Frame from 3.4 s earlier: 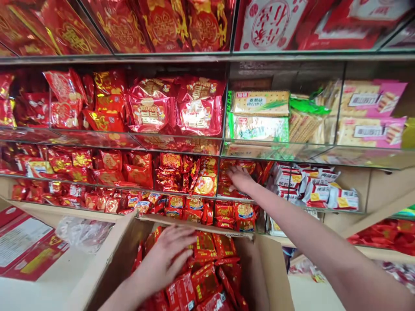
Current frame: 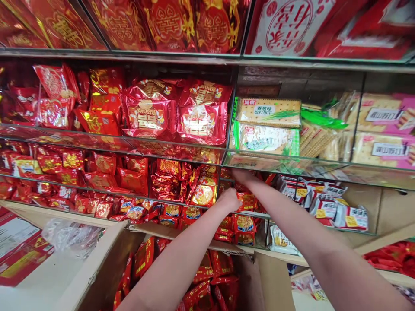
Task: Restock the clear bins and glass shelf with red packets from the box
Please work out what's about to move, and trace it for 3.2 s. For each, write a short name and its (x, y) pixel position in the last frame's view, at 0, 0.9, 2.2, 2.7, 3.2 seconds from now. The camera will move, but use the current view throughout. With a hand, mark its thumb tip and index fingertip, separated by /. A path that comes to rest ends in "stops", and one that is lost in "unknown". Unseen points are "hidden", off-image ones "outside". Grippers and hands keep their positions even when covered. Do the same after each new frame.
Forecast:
bunch of small red packets: (245, 192) (244, 186) hidden (235, 186) (237, 181)
left hand: (242, 205)/(238, 197) (241, 201)/(238, 196) (241, 201)/(238, 199) (242, 202)/(239, 203) (233, 191)/(235, 176)

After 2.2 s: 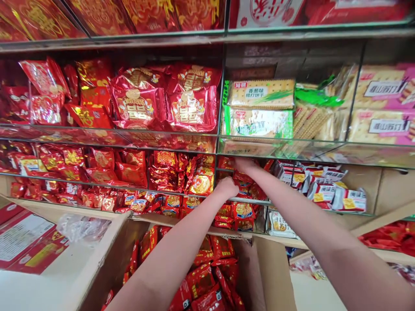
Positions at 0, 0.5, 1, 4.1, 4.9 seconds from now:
bunch of small red packets: hidden (234, 175) (236, 170) (226, 165) (227, 164)
left hand: (238, 189)/(236, 187) (239, 190)/(237, 191) (231, 180)/(233, 165) (236, 181)/(232, 174) (236, 175)/(231, 169)

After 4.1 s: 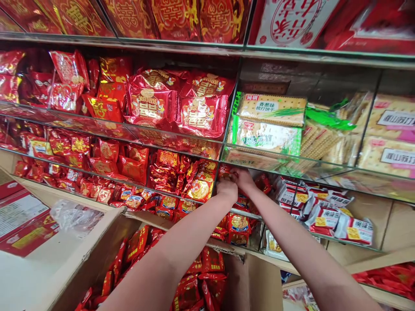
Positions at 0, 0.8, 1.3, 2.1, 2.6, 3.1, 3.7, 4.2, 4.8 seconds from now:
small red and gold packet: hidden (247, 185) (245, 186) (256, 199) (238, 192) (224, 180) (226, 179) (226, 179) hidden
left hand: (235, 191)/(232, 184) (235, 185)/(232, 178) (236, 185)/(232, 172) (235, 188)/(231, 184) (216, 220)/(223, 218) (126, 229)/(124, 209) (125, 231)/(124, 209) stops
right hand: (229, 174)/(230, 171) (249, 184)/(250, 183) (241, 185)/(242, 185) (260, 189)/(259, 184) (240, 193)/(238, 181) (222, 183)/(229, 171) (248, 177)/(255, 174) (238, 183)/(234, 179) (222, 187)/(234, 167)

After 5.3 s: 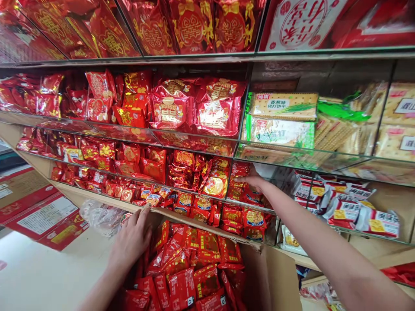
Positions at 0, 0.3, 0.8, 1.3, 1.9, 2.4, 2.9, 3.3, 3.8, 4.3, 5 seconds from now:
small red and gold packet: hidden hidden (227, 273) (222, 250) (228, 270) (229, 268) (263, 193) (243, 173) (242, 173) (243, 172) hidden
small red and gold packet: hidden hidden hidden (194, 249) (208, 260) (207, 257) (205, 262) (206, 268) (208, 266) (222, 238) (253, 186)
left hand: (151, 224)/(150, 205) (154, 228)/(153, 207) (182, 249)/(188, 239) (193, 250)/(200, 245) (207, 258)/(204, 239) (209, 260)/(202, 235) (204, 258)/(200, 240) (206, 259)/(201, 246) (207, 258)/(205, 247) (211, 232)/(211, 222) (244, 186)/(249, 181)

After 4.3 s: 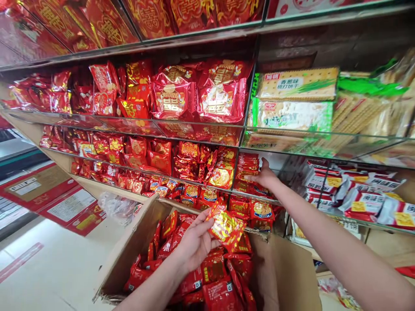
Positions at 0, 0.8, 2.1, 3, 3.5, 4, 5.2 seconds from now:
small red and gold packet: (226, 226) (259, 176) (247, 164) (249, 162) hidden hidden hidden
small red and gold packet: hidden hidden hidden hidden (232, 234) (231, 254) (274, 184)
left hand: (214, 220)/(214, 211) (249, 176)/(254, 171) (249, 174)/(250, 160) (259, 187)/(263, 159) (229, 239)/(235, 235) (230, 248)/(229, 235) (213, 242)/(211, 237)
right hand: (245, 176)/(259, 159) (254, 167)/(253, 168) (253, 180)/(256, 175) (229, 244)/(233, 246) (246, 252)/(238, 235) (241, 246)/(238, 237) (278, 189)/(280, 189)

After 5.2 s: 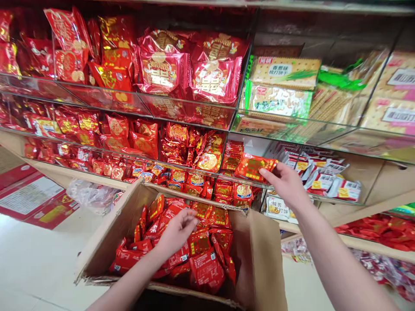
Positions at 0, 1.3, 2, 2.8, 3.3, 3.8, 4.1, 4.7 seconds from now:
open cardboard box of red packets: (182, 246) (196, 250) (240, 257) (234, 258) (236, 250) stops
small red and gold packet: hidden (271, 248) (271, 248) (271, 248) (267, 238) (247, 203) (247, 201) (248, 180)
left hand: (200, 221)/(198, 217) (130, 231)/(131, 223) (167, 248)/(173, 233) (171, 238)/(177, 226) (215, 231)/(220, 224) (247, 205)/(244, 196) (232, 189)/(238, 188) (233, 192)/(228, 180)
right hand: (259, 171)/(260, 172) (260, 263)/(273, 246) (306, 272)/(302, 253) (299, 267)/(296, 248) (276, 239)/(264, 231) (259, 203)/(255, 195) (261, 214)/(256, 209) (253, 189)/(256, 178)

